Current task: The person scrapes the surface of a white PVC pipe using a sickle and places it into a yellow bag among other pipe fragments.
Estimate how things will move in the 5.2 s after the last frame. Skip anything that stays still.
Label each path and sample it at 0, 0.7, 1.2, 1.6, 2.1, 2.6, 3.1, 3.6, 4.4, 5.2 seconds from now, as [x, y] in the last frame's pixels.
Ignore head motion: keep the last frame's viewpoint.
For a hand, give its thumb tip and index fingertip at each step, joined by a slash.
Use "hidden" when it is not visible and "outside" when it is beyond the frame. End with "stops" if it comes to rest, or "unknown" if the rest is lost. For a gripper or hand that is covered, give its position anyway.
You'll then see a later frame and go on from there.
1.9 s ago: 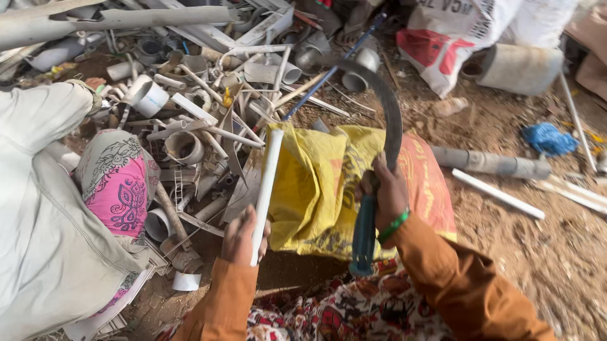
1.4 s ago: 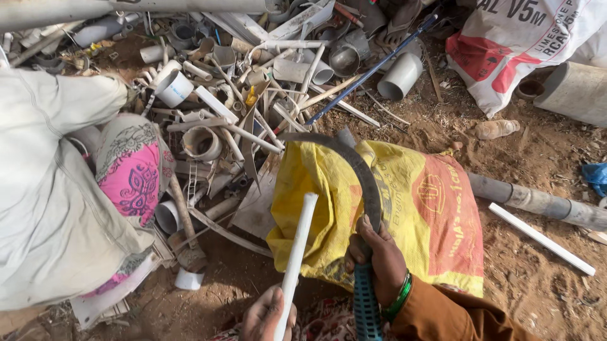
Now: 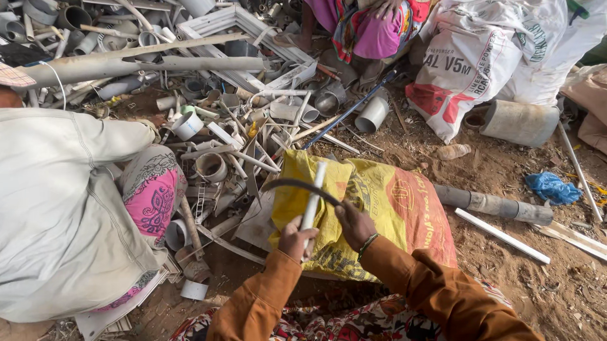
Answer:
short white PVC pipe: [312, 207] [318, 215] [312, 214] [305, 209] [319, 219] [329, 220] [310, 214] [314, 215] [313, 215] [316, 209]
sickle with teal handle: [321, 192] [326, 166] [316, 203] [306, 216] [326, 189] [344, 175] [312, 218] [319, 199] [325, 189] [331, 177]
left hand: [316, 230]/[316, 218] [312, 247]/[317, 226] [314, 234]/[319, 228] [308, 229]/[309, 230] [322, 246]/[323, 224] [329, 254]/[328, 229] [315, 236]/[318, 224] [317, 242]/[318, 223] [316, 244]/[319, 226] [319, 240]/[319, 220]
right hand: [338, 210]/[338, 211] [335, 190]/[331, 175] [334, 219]/[325, 209] [327, 221]/[319, 210] [335, 209]/[336, 205] [349, 195]/[351, 199] [327, 226]/[329, 227] [332, 209]/[332, 211] [335, 206]/[336, 210] [337, 195]/[338, 199]

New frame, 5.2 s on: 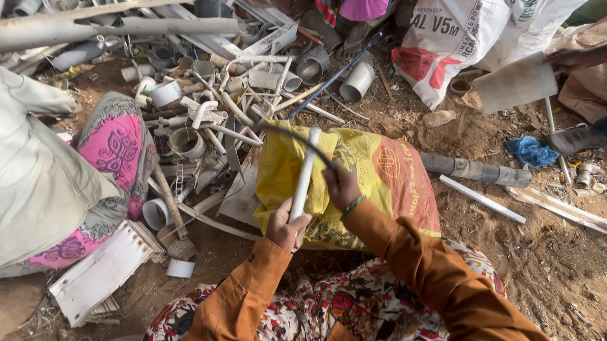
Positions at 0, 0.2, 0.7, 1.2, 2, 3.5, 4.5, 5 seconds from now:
short white PVC pipe: [303, 186] [300, 182] [302, 179] [315, 185] [308, 182] [304, 178] [301, 185] [296, 187]
sickle with teal handle: [318, 152] [310, 176] [309, 164] [331, 138] [316, 164] [320, 157] [295, 189] [296, 187]
left hand: [308, 217]/[307, 197] [305, 215]/[304, 192] [301, 216]/[292, 192] [311, 222]/[303, 194] [303, 217]/[295, 192] [299, 206]/[294, 208] [288, 201]/[302, 203] [297, 203]/[294, 222]
right hand: [324, 170]/[326, 174] [320, 189]/[324, 190] [321, 175]/[324, 178] [334, 167]/[335, 168] [325, 181]/[328, 183] [328, 170]/[330, 168] [310, 199]/[315, 204] [307, 192]/[309, 197]

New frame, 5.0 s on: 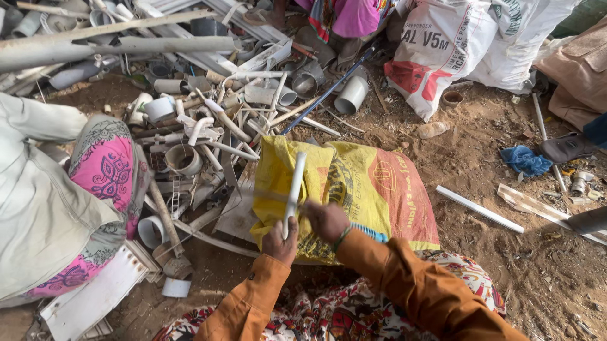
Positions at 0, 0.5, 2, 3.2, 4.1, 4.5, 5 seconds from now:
short white PVC pipe: [292, 202] [292, 195] [311, 215] [300, 210] [292, 202] [298, 188] [280, 183]
sickle with teal handle: [292, 202] [292, 193] [317, 154] [303, 178] [296, 187] [376, 115] [318, 185]
left hand: [294, 218]/[290, 237] [298, 217]/[288, 229] [310, 229]/[316, 242] [297, 222]/[306, 235] [288, 217]/[300, 225] [287, 209]/[305, 208] [292, 209]/[297, 197]
right hand: [303, 207]/[305, 212] [300, 201]/[307, 204] [324, 180]/[320, 183] [312, 194]/[311, 194] [311, 200]/[305, 183] [375, 147]/[372, 146] [303, 211]/[314, 201]

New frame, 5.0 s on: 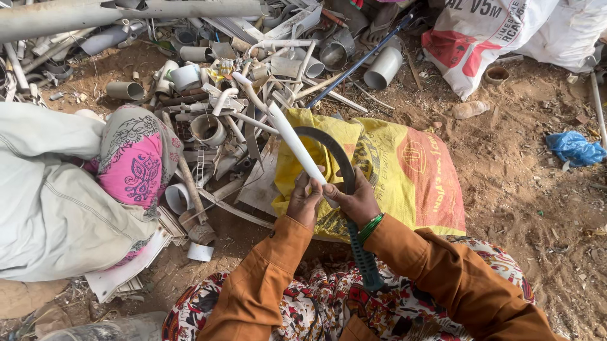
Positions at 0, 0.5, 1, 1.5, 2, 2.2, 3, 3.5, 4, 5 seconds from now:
short white PVC pipe: [303, 154] [316, 209] [304, 187] [317, 197] [314, 196] [318, 197] [315, 187] [319, 196] [314, 195] [313, 199]
sickle with teal handle: [342, 159] [349, 168] [315, 187] [336, 139] [328, 179] [336, 138] [361, 131] [334, 158] [322, 179] [317, 194]
left hand: [314, 182]/[320, 170] [311, 199]/[332, 189] [303, 200]/[309, 192] [316, 204]/[324, 201] [315, 201]/[318, 201] [319, 203]/[319, 205] [309, 197]/[324, 197] [318, 201]/[328, 204] [313, 197]/[318, 197] [308, 201]/[320, 201]
right hand: [326, 185]/[337, 175] [353, 186]/[354, 163] [331, 198]/[334, 201] [343, 164]/[341, 167] [336, 187]/[334, 190] [343, 163]/[342, 167] [364, 160]/[362, 164] [343, 178]/[343, 184] [341, 184]/[341, 189] [333, 203]/[336, 204]

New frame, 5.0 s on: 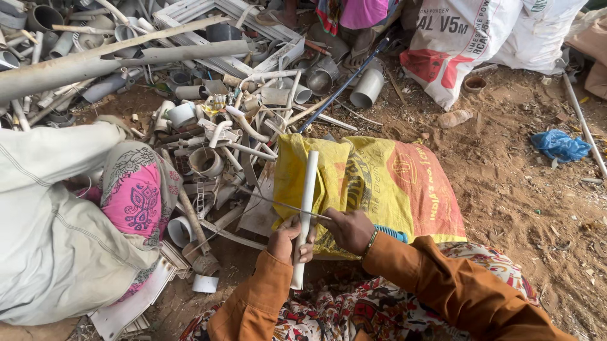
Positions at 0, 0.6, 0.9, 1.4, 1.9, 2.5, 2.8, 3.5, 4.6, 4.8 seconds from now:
short white PVC pipe: [305, 218] [331, 199] [305, 185] [304, 183] [307, 186] [313, 180] [313, 181] [312, 183] [307, 180] [307, 178]
sickle with teal handle: [308, 212] [353, 123] [311, 199] [306, 191] [311, 181] [317, 174] [316, 180] [313, 206] [305, 212] [312, 179]
left hand: [301, 221]/[312, 219] [320, 235]/[328, 233] [299, 220]/[306, 218] [295, 213]/[306, 217] [294, 212]/[304, 221] [298, 210]/[309, 217] [299, 211]/[308, 217] [299, 213]/[307, 219] [293, 210]/[304, 217] [293, 210]/[304, 219]
right hand: [324, 220]/[329, 221] [343, 155]/[347, 160] [329, 207]/[326, 216] [324, 200]/[325, 208] [325, 202]/[323, 209] [327, 196]/[328, 204] [327, 200]/[326, 208] [327, 209]/[327, 217] [321, 219]/[320, 221] [324, 200]/[323, 208]

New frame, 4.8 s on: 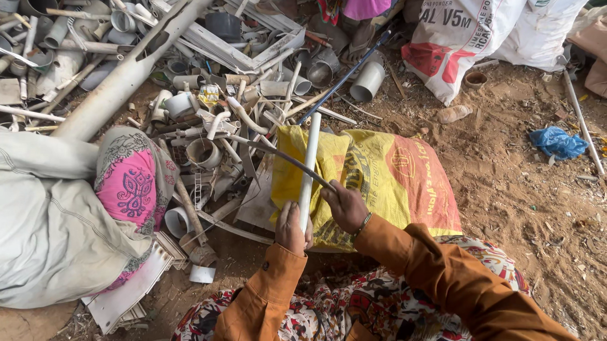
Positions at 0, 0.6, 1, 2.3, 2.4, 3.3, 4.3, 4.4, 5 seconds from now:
short white PVC pipe: [308, 174] [316, 175] [319, 181] [326, 187] [318, 181] [298, 187] [298, 195] hidden hidden
sickle with teal handle: [313, 175] [324, 158] [339, 139] [345, 138] [325, 167] [302, 210] [435, 99] [453, 93] [523, 239]
yellow and red woven sack: [365, 188] [365, 188] [365, 188] [365, 188] [365, 188] [365, 188] [365, 188] [365, 188] [349, 181]
left hand: [294, 205]/[305, 215] [299, 207]/[309, 217] [304, 213]/[311, 226] [318, 216]/[316, 223] [324, 224]/[310, 218] [301, 220]/[292, 213] [305, 199]/[300, 183] [301, 194]/[297, 172] [361, 206]/[352, 209]
right hand: [325, 197]/[324, 204] [333, 180]/[332, 188] [346, 165]/[343, 173] [349, 166]/[345, 169] [337, 185]/[337, 188] [322, 217]/[325, 219] [442, 118]/[444, 126] [461, 114]/[460, 119] [519, 242]/[526, 258]

